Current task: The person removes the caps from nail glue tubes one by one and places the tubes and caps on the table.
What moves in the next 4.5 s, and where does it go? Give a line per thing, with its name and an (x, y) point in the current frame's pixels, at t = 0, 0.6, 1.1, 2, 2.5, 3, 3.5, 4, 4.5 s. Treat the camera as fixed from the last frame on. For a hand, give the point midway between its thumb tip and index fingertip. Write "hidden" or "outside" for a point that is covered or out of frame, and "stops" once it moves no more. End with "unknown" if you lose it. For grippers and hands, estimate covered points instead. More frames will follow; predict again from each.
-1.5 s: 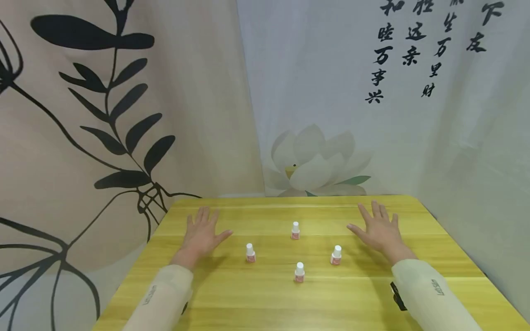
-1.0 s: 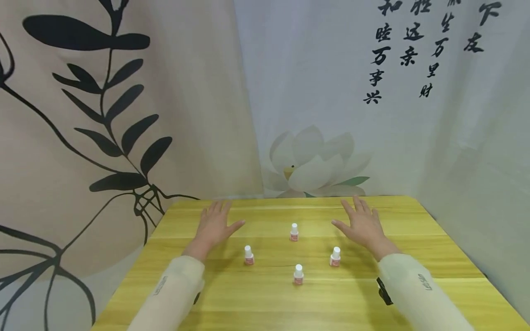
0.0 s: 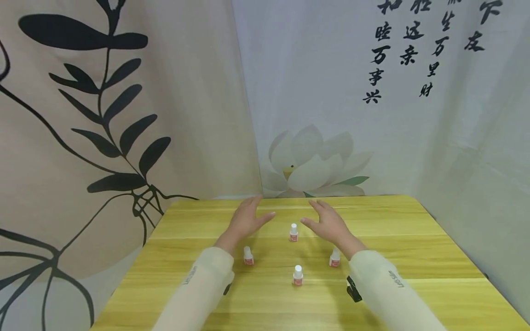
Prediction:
left hand: (263, 204) (274, 203) (278, 206) (285, 216) (287, 220) (289, 224) stops
right hand: (301, 210) (298, 211) (297, 217) (293, 229) (294, 232) (293, 234) stops

